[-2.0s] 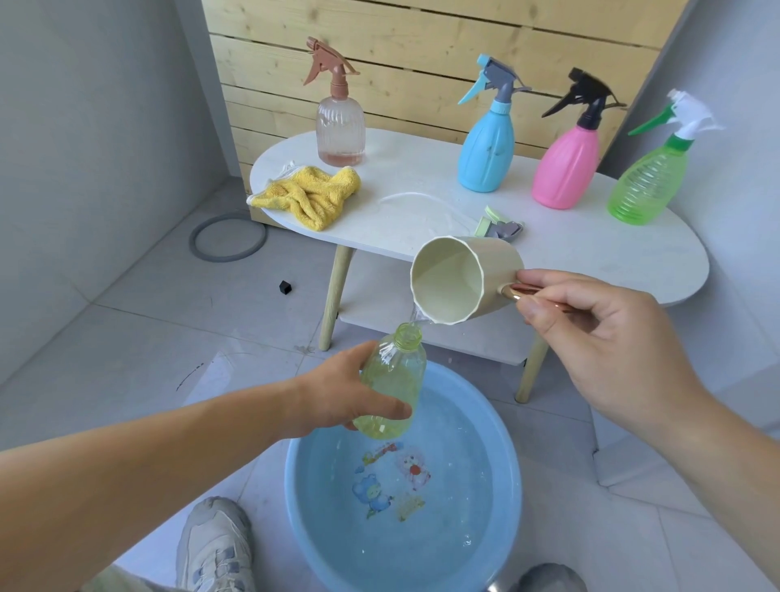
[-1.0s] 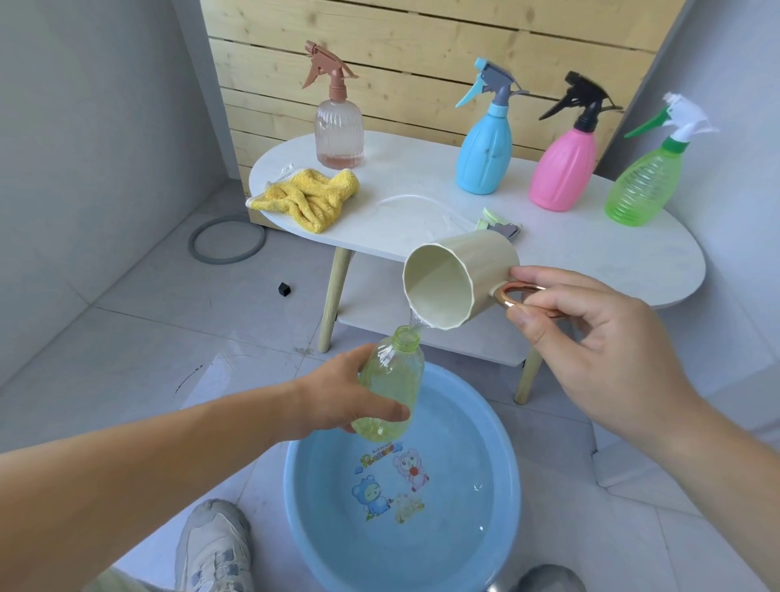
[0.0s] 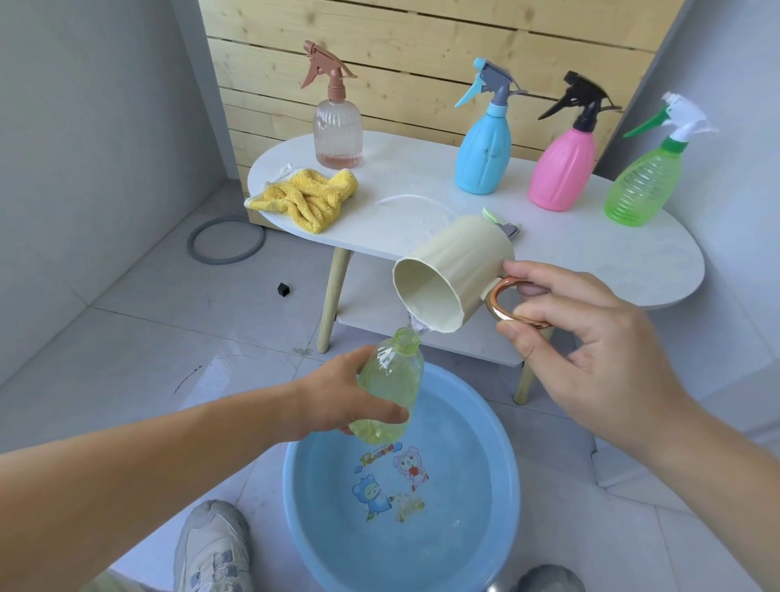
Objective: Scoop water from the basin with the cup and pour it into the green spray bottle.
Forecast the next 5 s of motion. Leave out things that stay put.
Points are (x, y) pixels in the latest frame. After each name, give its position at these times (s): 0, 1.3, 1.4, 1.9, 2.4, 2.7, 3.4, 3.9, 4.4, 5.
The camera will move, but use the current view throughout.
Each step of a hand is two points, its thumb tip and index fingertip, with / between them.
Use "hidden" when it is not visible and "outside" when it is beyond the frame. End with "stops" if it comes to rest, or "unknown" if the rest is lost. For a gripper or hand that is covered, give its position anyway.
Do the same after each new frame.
cream mug with ring handle: (453, 273) (432, 400) (431, 406) (426, 413) (424, 420) (418, 415) (450, 323) (449, 304) stops
pale green dimpled bottle: (389, 387) (374, 419) (377, 426) (374, 426) (371, 421) (370, 415) (378, 397) (385, 394) stops
left hand: (407, 417)/(401, 361) (393, 449)/(389, 398) (392, 458)/(392, 405) (385, 455)/(387, 408) (384, 451)/(383, 402) (385, 443)/(383, 395) (395, 424)/(392, 369) (406, 423)/(397, 365) stops
right hand: (509, 323)/(501, 331) (448, 398)/(458, 424) (442, 408)/(460, 435) (439, 430)/(454, 451) (438, 434)/(456, 455) (438, 418)/(454, 445) (509, 334)/(500, 355) (520, 322)/(505, 337) (508, 329)/(500, 347) (512, 324)/(494, 334)

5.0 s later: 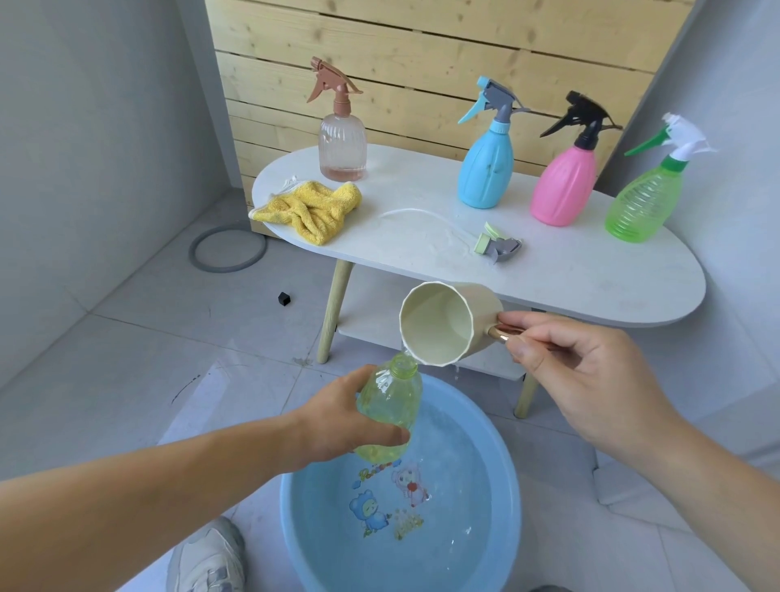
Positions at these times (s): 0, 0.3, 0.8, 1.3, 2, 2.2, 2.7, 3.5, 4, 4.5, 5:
cream mug with ring handle: (451, 322) (453, 319) (452, 316) (451, 315) (449, 315) (448, 315) (445, 316) (455, 343) (457, 385) (456, 368) (531, 287)
pale green dimpled bottle: (389, 409) (389, 409) (388, 410) (388, 411) (388, 411) (388, 412) (388, 413) (382, 414) (383, 419) (388, 413) (409, 358)
left hand: (408, 437)/(401, 380) (409, 436)/(402, 381) (408, 438)/(402, 383) (408, 440)/(402, 383) (408, 440)/(402, 382) (408, 440)/(402, 380) (409, 441)/(403, 381) (401, 442)/(396, 388) (399, 447)/(398, 392) (407, 444)/(404, 381) (432, 388)/(422, 334)
right hand: (516, 343)/(499, 352) (518, 344)/(500, 350) (513, 344)/(502, 355) (509, 346)/(502, 358) (510, 347)/(501, 360) (510, 346)/(500, 361) (501, 354)/(496, 365) (505, 353)/(493, 360) (472, 422)/(479, 428) (479, 418)/(496, 427) (613, 280)/(594, 303)

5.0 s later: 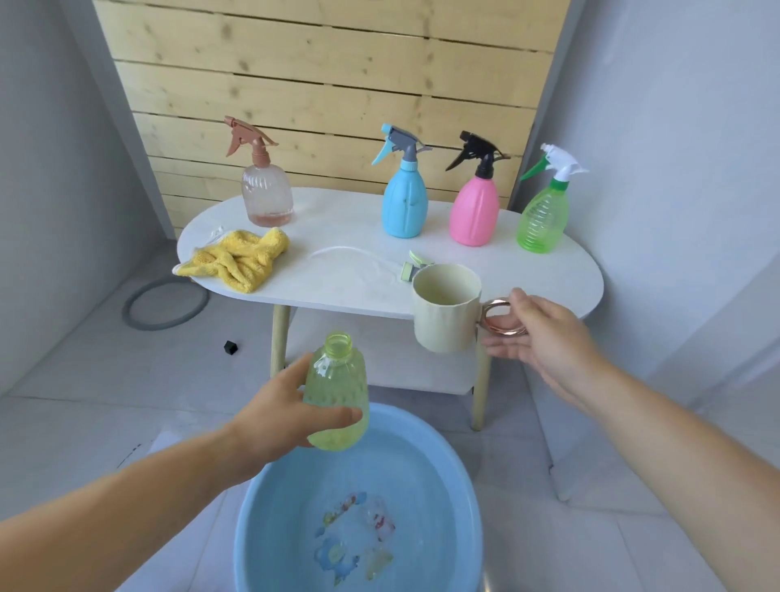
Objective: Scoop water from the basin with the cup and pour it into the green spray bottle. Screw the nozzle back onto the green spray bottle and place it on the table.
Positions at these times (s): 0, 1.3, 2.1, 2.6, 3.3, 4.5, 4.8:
cream mug with ring handle: (446, 308) (506, 271) stops
pale green dimpled bottle: (336, 393) (392, 312) (341, 249) (343, 234) (358, 237) (370, 242) (371, 243)
grey and mint spray nozzle: (416, 265) (416, 265) (421, 219) (484, 142) (471, 137) (359, 157) (359, 156)
left hand: (358, 419)/(350, 367) (416, 329)/(401, 290) (368, 256)/(345, 230) (366, 236)/(339, 216) (382, 238)/(356, 214) (384, 255)/(365, 221) (386, 256)/(365, 222)
right hand: (510, 293)/(498, 316) (482, 203)/(483, 213) (399, 223)/(407, 223) (457, 156)/(465, 145) (444, 168)/(451, 133) (374, 185)/(346, 148) (354, 185)/(350, 146)

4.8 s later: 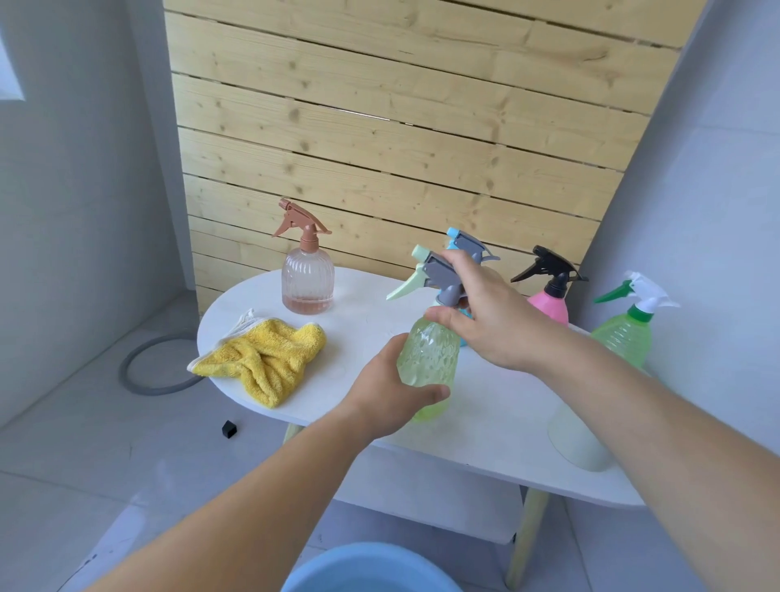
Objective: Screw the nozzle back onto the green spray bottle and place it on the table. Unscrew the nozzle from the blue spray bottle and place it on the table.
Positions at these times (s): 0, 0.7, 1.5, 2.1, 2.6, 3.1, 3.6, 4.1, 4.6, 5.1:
pale green dimpled bottle: (428, 366) (428, 365) (428, 368) (425, 366) (393, 304) (381, 286) stops
grey and mint spray nozzle: (438, 276) (438, 278) (440, 280) (439, 277) (407, 222) (387, 215) (387, 216) (394, 217) stops
blue spray bottle: (464, 327) (464, 327) (464, 327) (464, 327) (464, 327) (464, 327) (464, 327) (455, 307) (451, 327) (489, 435)
grey and blue spray nozzle: (468, 245) (468, 245) (468, 245) (468, 245) (468, 245) (468, 245) (468, 245) (468, 245) (472, 258) (561, 349)
left hand: (447, 387)/(422, 337) (446, 386)/(422, 337) (448, 389)/(419, 339) (444, 412)/(412, 343) (399, 335)/(384, 289) (391, 308)/(370, 273) (396, 309)/(362, 275) (449, 320)/(438, 292) (471, 362)/(439, 299) (498, 484)/(471, 368)
right hand: (426, 307)/(427, 262) (421, 312)/(425, 264) (441, 322)/(434, 300) (448, 343)/(458, 322) (429, 292)/(408, 288) (408, 273)/(391, 270) (410, 279)/(408, 277) (467, 277)/(490, 273) (462, 286)/(468, 285) (517, 371)/(521, 361)

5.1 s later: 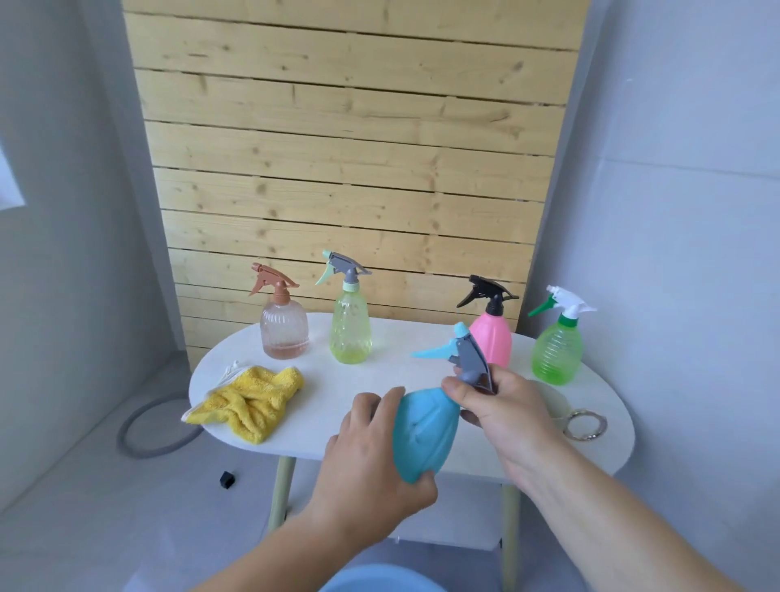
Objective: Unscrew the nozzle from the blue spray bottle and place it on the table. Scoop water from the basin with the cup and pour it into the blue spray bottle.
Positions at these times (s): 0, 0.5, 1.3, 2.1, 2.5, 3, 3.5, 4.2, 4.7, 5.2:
cream mug with ring handle: (552, 406) (552, 406) (552, 406) (552, 406) (552, 406) (552, 406) (552, 406) (552, 406) (532, 416) (469, 491)
blue spray bottle: (424, 433) (421, 532) (427, 533) (419, 526) (415, 539) (388, 518) (395, 520) (418, 520) (430, 545) outside
grey and blue spray nozzle: (467, 358) (471, 420) (465, 415) (464, 408) (468, 396) (487, 365) (449, 400) (437, 407) stops
left hand: (434, 471)/(407, 382) (457, 580)/(411, 480) (440, 532)/(423, 478) (430, 515)/(438, 489) (423, 535)/(439, 494) (406, 527)/(391, 479) (414, 528)/(395, 478) (441, 532)/(422, 482) (459, 569)/(441, 502) outside/(400, 566)
right hand: (442, 380)/(447, 372) (448, 446)/(451, 453) (449, 438)/(450, 442) (448, 431)/(444, 434) (458, 425)/(453, 415) (463, 369)/(468, 368) (433, 402)/(450, 412) (544, 349)/(546, 381) (576, 416)/(584, 439) (514, 498)/(526, 537)

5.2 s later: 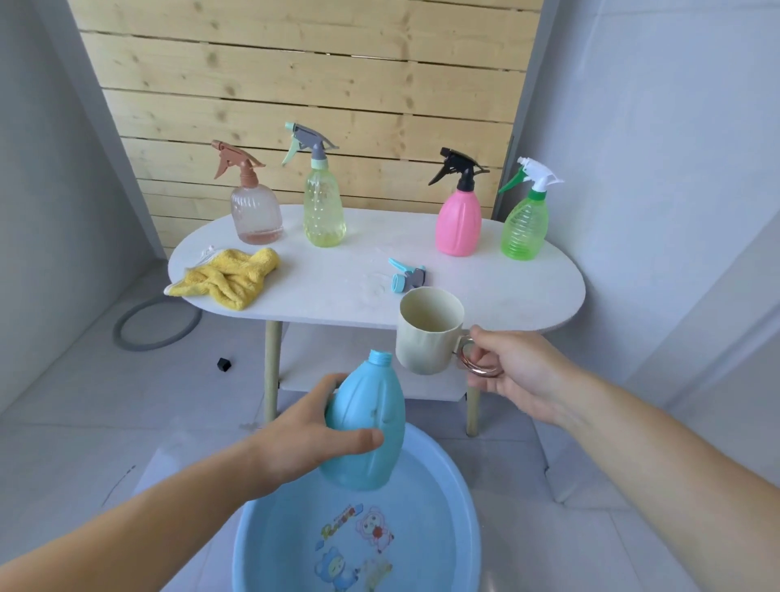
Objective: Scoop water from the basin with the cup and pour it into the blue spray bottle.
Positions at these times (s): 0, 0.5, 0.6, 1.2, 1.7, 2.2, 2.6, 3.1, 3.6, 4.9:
cream mug with ring handle: (429, 330) (375, 461) (383, 468) (379, 470) (374, 473) (370, 477) (354, 462) (346, 438) (343, 427) (338, 416)
blue spray bottle: (364, 424) (332, 524) (333, 532) (333, 537) (335, 533) (334, 530) (330, 519) (330, 505) (332, 488) (332, 482)
left hand: (382, 439)/(369, 385) (352, 545)/(335, 491) (352, 552)/(336, 498) (349, 561)/(330, 506) (351, 555)/(330, 500) (350, 552)/(329, 498) (345, 546)/(321, 485) (347, 540)/(322, 476) (354, 519)/(325, 461) (356, 515)/(326, 453)
right hand: (467, 331)/(473, 356) (407, 458)/(407, 483) (408, 470)/(420, 498) (399, 482)/(418, 505) (394, 485)/(414, 507) (395, 477)/(409, 503) (392, 450)/(399, 476) (400, 416)/(411, 443) (400, 405)/(417, 430) (396, 397)/(405, 412)

